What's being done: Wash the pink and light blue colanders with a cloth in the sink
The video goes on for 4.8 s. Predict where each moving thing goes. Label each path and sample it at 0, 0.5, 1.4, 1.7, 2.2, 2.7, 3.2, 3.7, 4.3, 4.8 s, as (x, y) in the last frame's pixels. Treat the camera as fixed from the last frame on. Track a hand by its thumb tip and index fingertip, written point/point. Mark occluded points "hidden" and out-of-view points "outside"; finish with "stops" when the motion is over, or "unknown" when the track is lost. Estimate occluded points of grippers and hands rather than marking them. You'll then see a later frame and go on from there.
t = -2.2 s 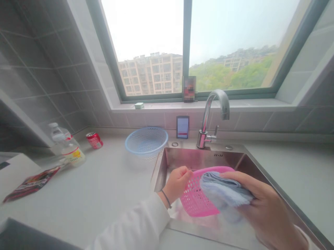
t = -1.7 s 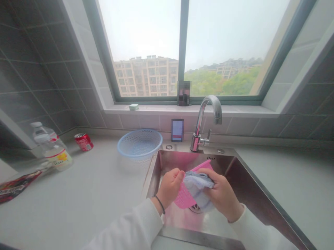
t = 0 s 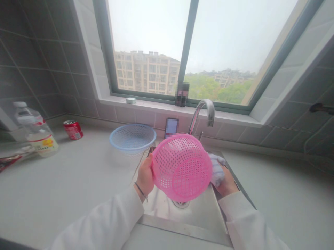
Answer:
pink plastic colander: (182, 168) (177, 161) (184, 162) (187, 165) (182, 175) (187, 171) (185, 183) (183, 183) (181, 172) (179, 170)
pale blue striped cloth: (217, 169) (215, 168) (176, 189) (176, 191) (194, 182) (179, 200) (211, 173) (209, 174) (190, 190) (184, 193)
left hand: (152, 153)/(162, 152) (147, 154)/(159, 149) (165, 157)/(182, 164) (171, 161)/(187, 171) (178, 183)/(182, 190) (167, 177)/(184, 188) (180, 200)/(178, 201) (178, 201)/(177, 201) (168, 180)/(179, 190) (169, 176)/(182, 185)
right hand: (215, 160)/(209, 163) (219, 161)/(217, 159) (180, 191)/(176, 188) (178, 191)/(176, 188) (199, 179)/(195, 172) (181, 195)/(178, 191) (212, 168)/(212, 163) (209, 168)/(210, 164) (190, 187)/(186, 182) (186, 189)/(183, 185)

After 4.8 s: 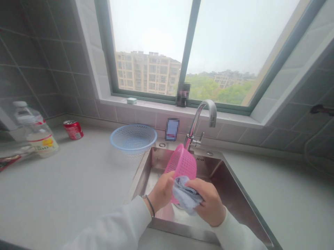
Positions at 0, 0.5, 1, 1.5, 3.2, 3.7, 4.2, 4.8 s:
pink plastic colander: (181, 171) (182, 177) (184, 183) (181, 179) (192, 195) (190, 196) (182, 193) (181, 180)
pale blue striped cloth: (186, 194) (208, 170) (214, 170) (205, 176) hidden hidden hidden (202, 176)
left hand: (172, 177)/(184, 186) (178, 188)/(179, 193) (188, 197)/(177, 199) (184, 183)/(177, 193) (183, 189)/(172, 199) (181, 188)/(171, 200) (181, 181)/(186, 193) (187, 196)/(192, 199)
right hand: (188, 191)/(185, 186) (209, 171)/(208, 164) (214, 165)/(214, 160) (205, 173)/(204, 167) unknown

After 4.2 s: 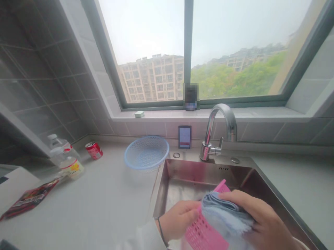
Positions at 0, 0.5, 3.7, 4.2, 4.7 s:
pink plastic colander: (206, 226) (203, 208) (209, 219) (211, 221) (205, 229)
pale blue striped cloth: hidden (230, 195) hidden hidden (233, 230)
left hand: (202, 212)/(212, 224) (212, 236)/(220, 236) (206, 220)/(193, 209) (209, 226)/(194, 213) (208, 223)/(194, 212)

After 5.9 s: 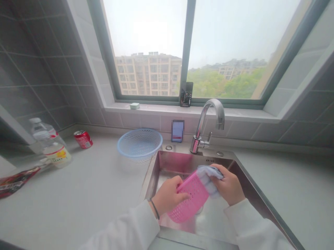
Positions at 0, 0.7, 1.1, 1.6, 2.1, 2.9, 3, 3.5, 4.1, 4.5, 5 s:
pink plastic colander: (191, 197) (191, 194) (194, 192) (195, 194) (193, 196) (190, 192) (187, 193) (187, 190) (190, 189) (195, 191) (192, 192)
pale blue striped cloth: (209, 178) (210, 180) (218, 176) (219, 177) (215, 180) (209, 186) (202, 190) (207, 183) (212, 179) (216, 176) (212, 181)
left hand: (190, 196)/(181, 191) (192, 195)/(183, 190) (192, 196)/(182, 190) (192, 196)/(182, 191) (191, 194)/(190, 191) (188, 184)/(187, 189) (188, 183)/(187, 188) (185, 182)/(184, 187) (187, 183)/(185, 189) (192, 192)/(186, 193) (191, 190)/(186, 192)
right hand: (209, 172)/(207, 169) (208, 176)/(207, 171) (214, 170)/(215, 167) (217, 168)/(217, 166) (214, 173)/(213, 169) (208, 178)/(207, 173) (204, 180)/(202, 175) (207, 175)/(206, 171) (209, 175)/(209, 169) (213, 170)/(213, 167) (210, 175)/(209, 170)

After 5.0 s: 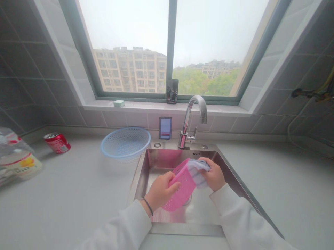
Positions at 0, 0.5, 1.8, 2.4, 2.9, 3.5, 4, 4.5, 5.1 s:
pale blue striped cloth: (198, 172) (195, 177) (207, 166) (207, 166) (205, 167) (206, 166) (205, 166) (202, 168) (209, 163)
left hand: (180, 183)/(175, 185) (179, 182)/(175, 185) (177, 184)/(175, 187) (173, 188)/(175, 185) (176, 180)/(170, 183) (175, 179)/(169, 184) (174, 180)/(168, 185) (175, 180)/(167, 185) (171, 176)/(161, 181)
right hand: (196, 166)/(195, 163) (195, 168)/(194, 164) (205, 158)/(206, 157) (205, 159)/(206, 157) (203, 159)/(204, 158) (204, 158)/(204, 157) (204, 159)/(204, 157) (201, 162)/(201, 159) (208, 155)/(209, 154)

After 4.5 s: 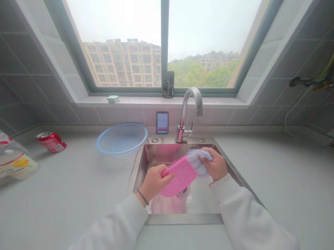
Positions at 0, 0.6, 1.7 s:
pink plastic colander: (179, 176) (180, 172) (178, 165)
pale blue striped cloth: (199, 161) (206, 156) (185, 169)
left hand: (172, 174)/(164, 179) (168, 169)/(159, 175) (160, 157)/(165, 154)
right hand: (198, 155)/(197, 152) (205, 148)/(206, 147) (190, 165)/(187, 157)

